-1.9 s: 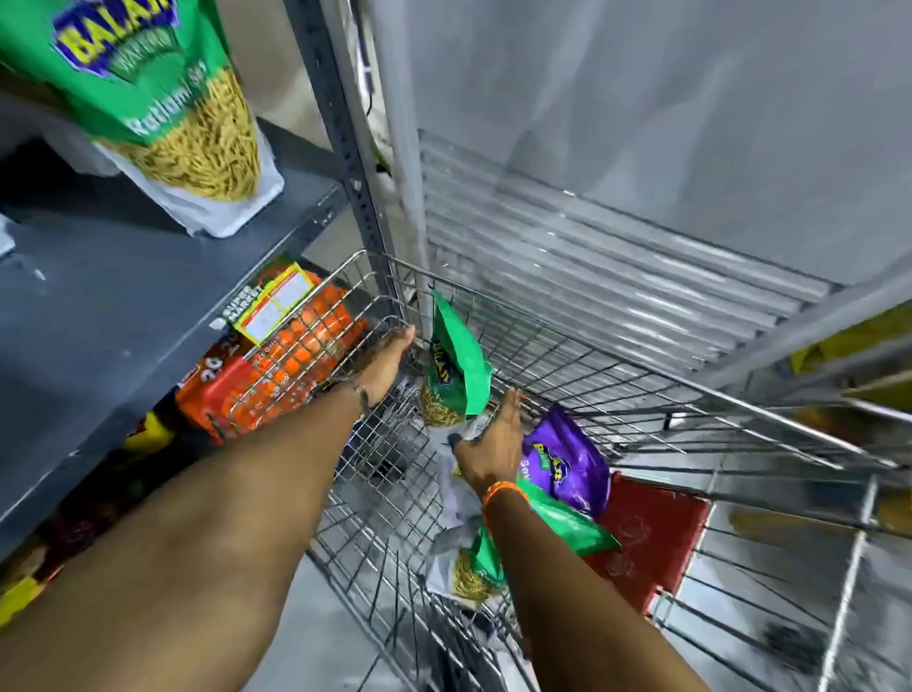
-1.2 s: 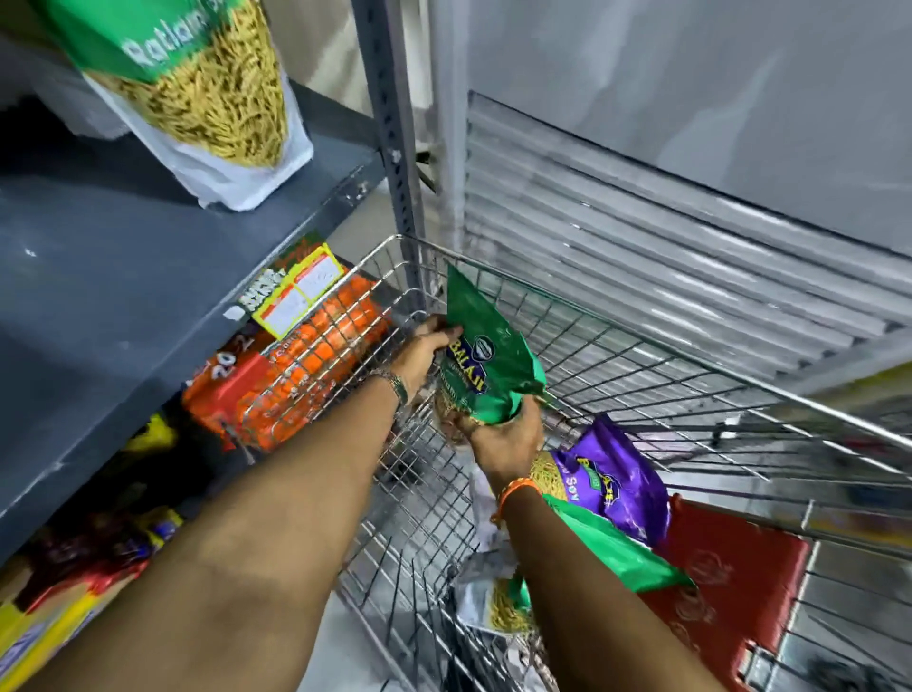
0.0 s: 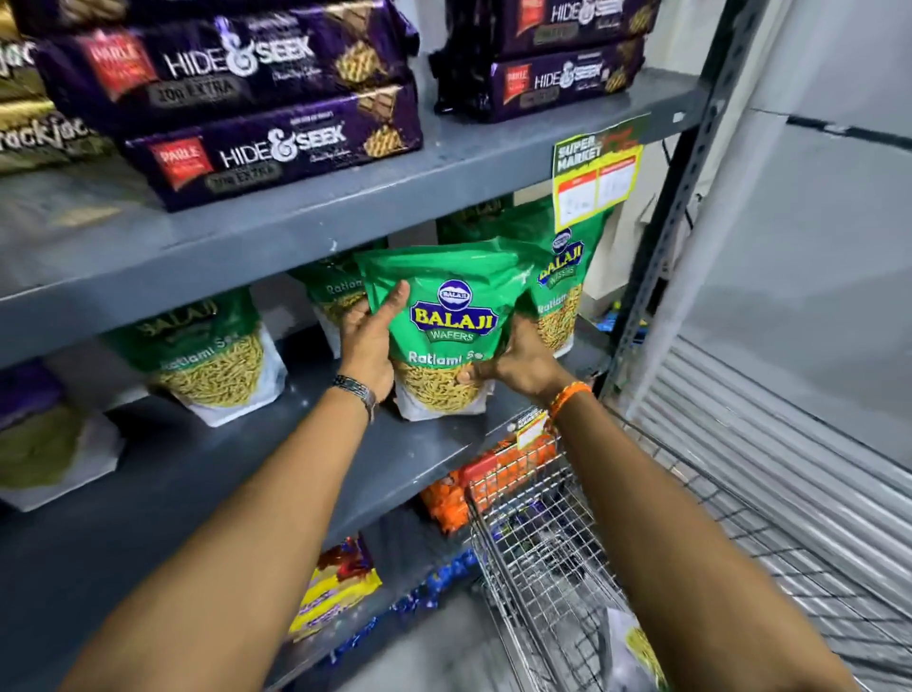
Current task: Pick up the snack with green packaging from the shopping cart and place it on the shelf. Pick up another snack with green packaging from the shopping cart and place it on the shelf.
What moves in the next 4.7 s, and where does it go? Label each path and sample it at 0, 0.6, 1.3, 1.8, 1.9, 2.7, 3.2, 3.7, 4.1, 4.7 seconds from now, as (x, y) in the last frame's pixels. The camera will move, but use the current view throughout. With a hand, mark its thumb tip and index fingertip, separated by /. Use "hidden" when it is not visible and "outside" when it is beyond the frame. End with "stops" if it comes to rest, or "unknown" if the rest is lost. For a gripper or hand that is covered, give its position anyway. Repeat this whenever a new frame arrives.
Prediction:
green Balaji snack pouch: (634, 653) (634, 653) (634, 653) (634, 653) (634, 653) outside outside (677, 598) (514, 441) (316, 374)
purple Balaji snack pouch: (616, 628) (616, 628) (720, 659) (702, 677) (704, 680) (716, 679) stops
left hand: (407, 291)/(406, 285) (372, 309)/(355, 300) (656, 607)/(639, 563) (645, 675)/(650, 623) (644, 677)/(651, 624) (655, 644)/(642, 627) (654, 635)/(632, 611) (641, 513)/(634, 500) (447, 358)/(431, 346) (228, 322)/(193, 304)
right hand: (465, 384)/(473, 327) (507, 393)/(527, 327) outside (724, 675)/(714, 672) (725, 677)/(722, 672) outside outside (681, 628)/(682, 580) (536, 461)/(534, 411) (320, 389)/(331, 350)

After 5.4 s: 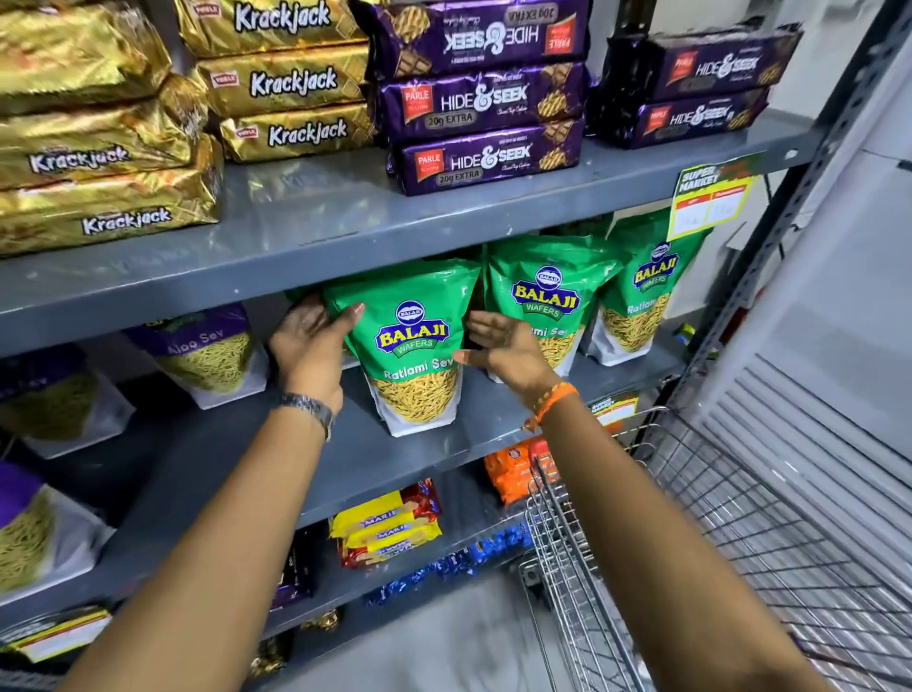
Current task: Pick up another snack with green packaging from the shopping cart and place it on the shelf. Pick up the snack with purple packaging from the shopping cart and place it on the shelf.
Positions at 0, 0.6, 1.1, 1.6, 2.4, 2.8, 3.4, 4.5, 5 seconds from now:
purple Balaji snack pouch: (745, 688) (745, 688) (716, 689) (704, 688) (704, 515) (526, 422) (187, 415) (178, 418) (178, 424)
left hand: (363, 312)/(336, 301) (672, 533)/(665, 500) (691, 658)/(681, 606) (725, 649)/(699, 618) (673, 496)/(670, 493) (472, 425)/(469, 439) (139, 415)/(148, 406) (204, 502)/(163, 466) (216, 499)/(173, 470)
right hand: (468, 360)/(480, 325) (748, 629)/(763, 629) unknown

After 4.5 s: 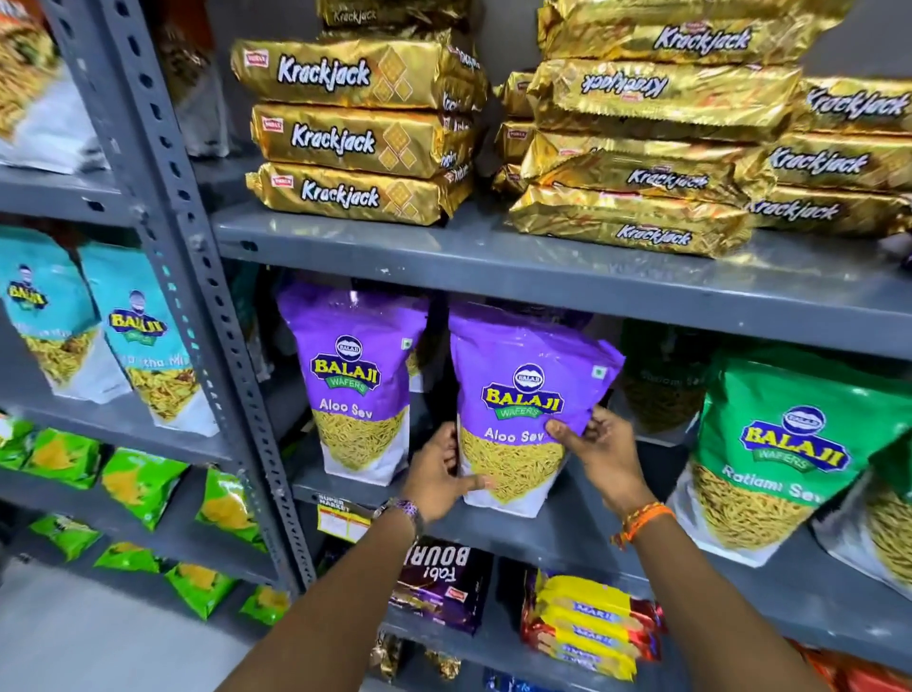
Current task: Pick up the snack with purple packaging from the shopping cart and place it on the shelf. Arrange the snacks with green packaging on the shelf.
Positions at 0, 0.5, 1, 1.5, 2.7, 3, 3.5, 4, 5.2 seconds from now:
green Balaji snack pouch: (876, 507) (876, 507) (876, 507) (876, 507) (876, 507) (876, 507) outside outside outside
green Balaji snack pouch: (781, 457) (781, 457) (781, 457) (781, 457) (723, 457) stops
left hand: (494, 489)/(475, 438) (501, 492)/(477, 446) (503, 488)/(482, 445) (544, 511)/(523, 484) (671, 525)/(656, 473) (668, 534)/(660, 493) (888, 540)/(837, 484) (878, 588)/(870, 524) outside/(857, 500)
right hand: (545, 431)/(550, 411) (551, 428)/(554, 412) (554, 427)/(556, 407) (698, 512)/(721, 488) (713, 550)/(735, 511) (803, 567)/(833, 534) outside outside outside

